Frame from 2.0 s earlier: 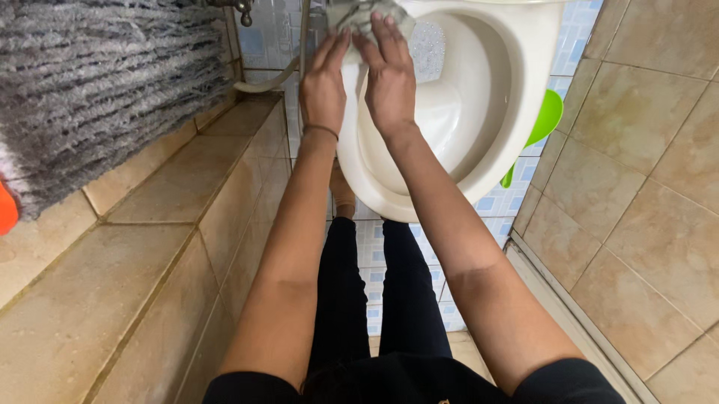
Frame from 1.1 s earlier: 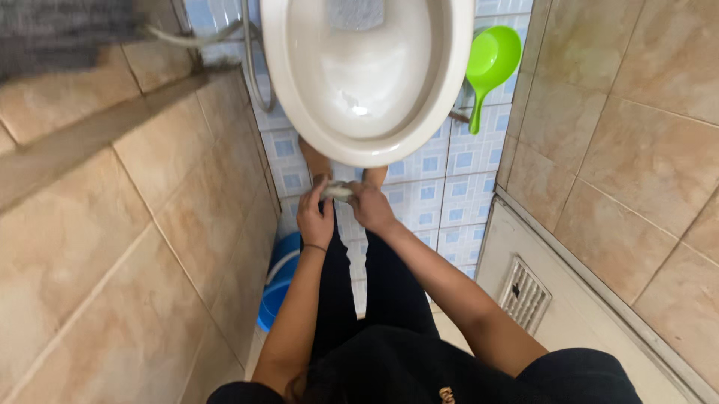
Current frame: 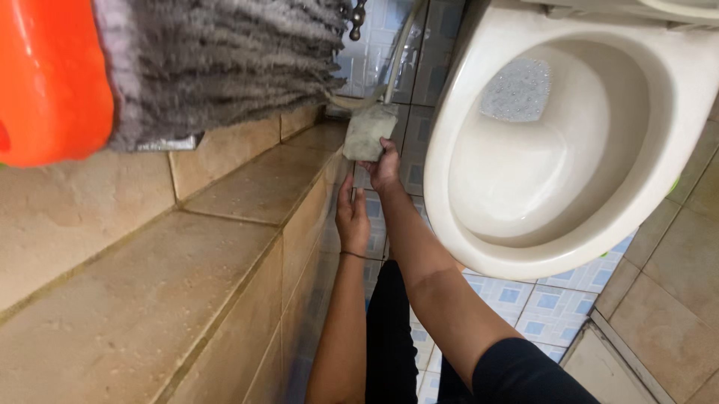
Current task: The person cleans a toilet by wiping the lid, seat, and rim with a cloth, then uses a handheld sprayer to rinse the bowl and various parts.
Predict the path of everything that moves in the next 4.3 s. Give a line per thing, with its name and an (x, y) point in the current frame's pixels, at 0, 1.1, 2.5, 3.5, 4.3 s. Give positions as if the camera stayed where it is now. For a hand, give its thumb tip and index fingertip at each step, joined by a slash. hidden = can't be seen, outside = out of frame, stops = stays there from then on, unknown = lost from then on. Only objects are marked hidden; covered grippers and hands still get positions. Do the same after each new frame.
grey cleaning cloth: (368, 132) outside hidden hidden hidden
left hand: (358, 190)/(349, 175) outside/(470, 389) unknown
right hand: (383, 138)/(371, 135) outside/(610, 383) unknown

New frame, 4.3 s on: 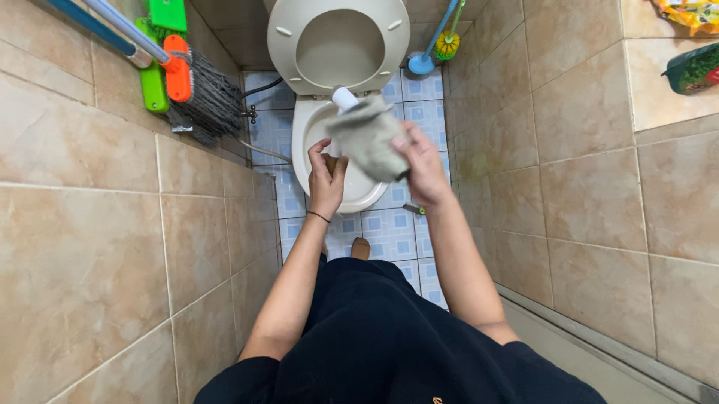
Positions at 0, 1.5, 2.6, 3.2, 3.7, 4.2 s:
grey cleaning cloth: (371, 138) (377, 74) (357, 189) (322, 251) (320, 283) (349, 331)
white handheld sprayer with hose: (343, 107) (347, 114) (362, 160) (347, 249) (330, 308) (363, 375)
left hand: (343, 157)/(329, 141) (340, 143)/(340, 139) (345, 181)/(348, 164) (327, 246)/(326, 250) (323, 290)/(307, 276) (358, 358)/(337, 342)
right hand: (394, 140)/(389, 126) (382, 117)/(382, 92) (370, 170)/(351, 169) (334, 241)/(330, 239) (323, 279)/(319, 276) (356, 322)/(351, 319)

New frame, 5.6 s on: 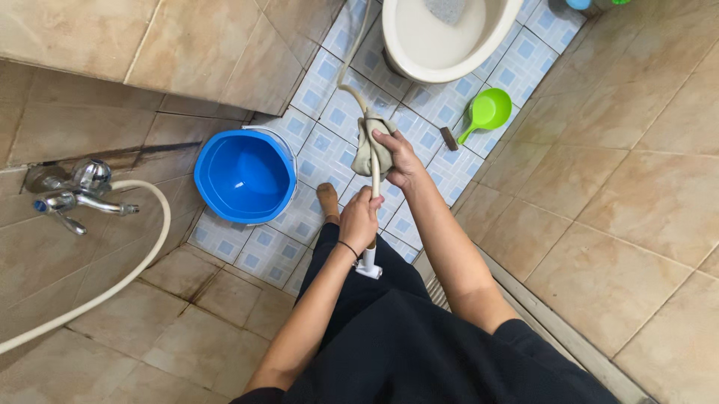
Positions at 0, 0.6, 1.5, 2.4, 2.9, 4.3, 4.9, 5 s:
grey cleaning cloth: (373, 146) (376, 127) (344, 106) (334, 76) (327, 53) outside outside (312, 9)
white handheld sprayer with hose: (368, 263) hidden hidden (340, 176) (338, 153) (322, 89) (330, 82) (330, 93)
left hand: (380, 196)/(375, 198) (388, 191)/(389, 189) (365, 149)/(371, 159) (347, 114)/(351, 126) (343, 101)/(346, 114) (340, 153)/(347, 163) (336, 121)/(344, 136) (333, 120)/(341, 137)
right hand: (375, 132)/(371, 121) (372, 120)/(377, 104) (340, 105)/(350, 99) (332, 71)/(342, 75) (326, 49)/(318, 57) outside (329, 9)/(318, 5) (330, 19)/(319, 13)

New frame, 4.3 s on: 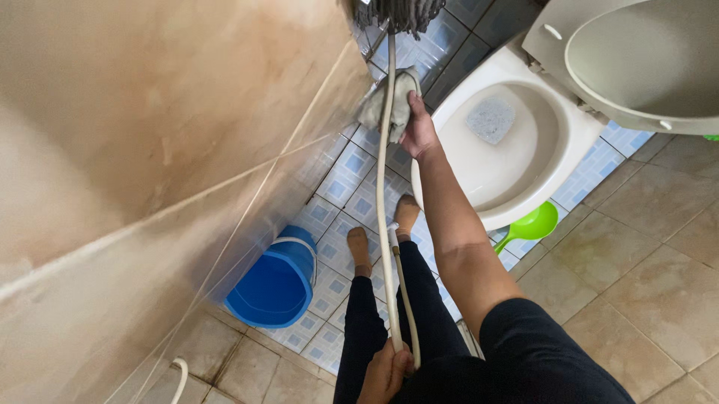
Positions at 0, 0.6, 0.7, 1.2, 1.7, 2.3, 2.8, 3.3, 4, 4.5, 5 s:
grey cleaning cloth: (390, 103) (417, 169) (417, 198) (421, 359) outside outside outside outside outside outside outside
white handheld sprayer with hose: (392, 233) (438, 325) (444, 374) outside outside hidden hidden hidden hidden hidden hidden
left hand: (404, 347)/(409, 353) (424, 372)/(428, 383) (423, 379)/(426, 392) outside outside outside outside outside outside (714, 288)/outside (372, 169)/(405, 148)
right hand: (412, 92)/(401, 90) (438, 176)/(420, 159) (441, 208)/(424, 184) (446, 394)/(433, 353) outside outside outside outside outside outside outside

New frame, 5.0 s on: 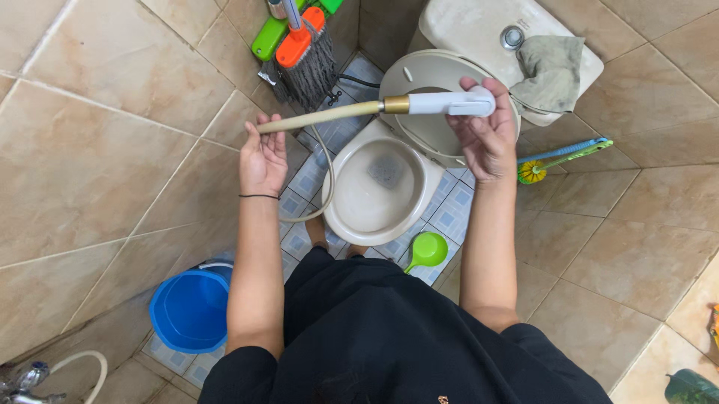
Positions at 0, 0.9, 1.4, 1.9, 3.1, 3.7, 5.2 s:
white handheld sprayer with hose: (447, 103) (332, 92) (289, 53) (272, 59) (260, 98) stops
cream toilet lid and seat: (444, 112) (444, 112) (444, 112) (444, 112) (444, 112) (444, 112) (399, 184)
left hand: (246, 122)/(262, 116) (319, 124)/(315, 106) (285, 144)/(286, 129) (278, 136)/(280, 123) (486, 47)/(506, 29) (487, 53)/(497, 48) (372, 206)/(379, 190)
right hand: (476, 118)/(491, 79) (324, 91)/(335, 84) (282, 54)/(293, 44) (267, 63)/(275, 46) (498, 63)/(515, 36) (498, 61)/(506, 51) (402, 224)/(405, 208)

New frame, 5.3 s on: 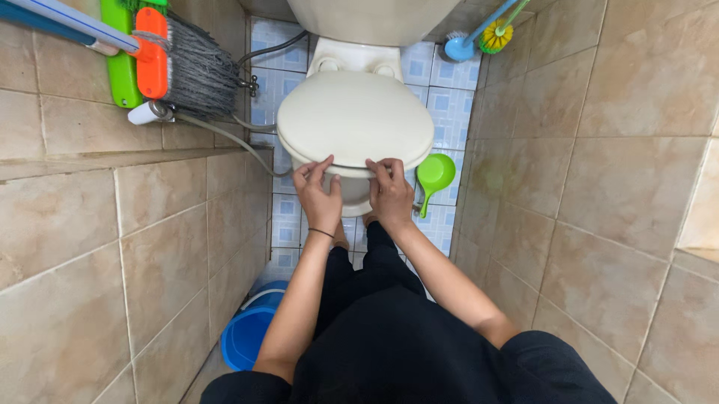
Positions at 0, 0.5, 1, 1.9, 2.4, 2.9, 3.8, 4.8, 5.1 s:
grey cleaning cloth: hidden hidden hidden hidden outside (378, 59) (256, 78) (504, 192) (666, 190)
cream toilet lid and seat: (355, 120) (354, 143) stops
left hand: (335, 176)/(331, 156) (329, 215)/(315, 212) (332, 209)/(316, 211) (354, 128)/(345, 115) (377, 36)/(379, 27) (337, 101)/(340, 97) (307, 120)/(309, 114) (496, 208)/(502, 182) (669, 213)/(698, 179)
right hand: (375, 176)/(367, 161) (355, 220)/(345, 204) (353, 216)/(339, 200) (363, 127)/(371, 108) outside (383, 56)/(392, 51) (270, 70)/(268, 69) (495, 219)/(519, 214) (656, 223)/(702, 219)

